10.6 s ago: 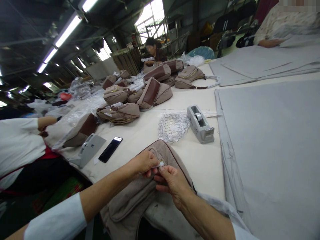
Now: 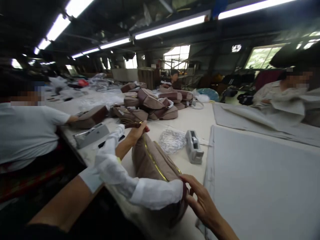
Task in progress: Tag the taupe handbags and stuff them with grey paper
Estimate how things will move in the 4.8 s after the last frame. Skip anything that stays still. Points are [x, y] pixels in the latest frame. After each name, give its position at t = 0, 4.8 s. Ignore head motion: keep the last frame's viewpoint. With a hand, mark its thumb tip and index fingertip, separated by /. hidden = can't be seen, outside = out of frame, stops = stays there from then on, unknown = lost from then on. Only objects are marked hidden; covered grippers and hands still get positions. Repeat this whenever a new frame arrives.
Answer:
taupe handbag with gold zipper and wrapped strap: [158, 172] [138, 157]
left hand: [148, 122]/[150, 127] [129, 164]/[131, 167]
right hand: [187, 193]/[180, 175] [170, 134]/[171, 135]

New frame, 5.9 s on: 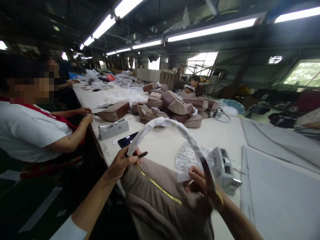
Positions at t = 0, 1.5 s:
taupe handbag with gold zipper and wrapped strap: [160, 200] [201, 201]
right hand: [190, 169]/[194, 175] [191, 159]/[193, 164]

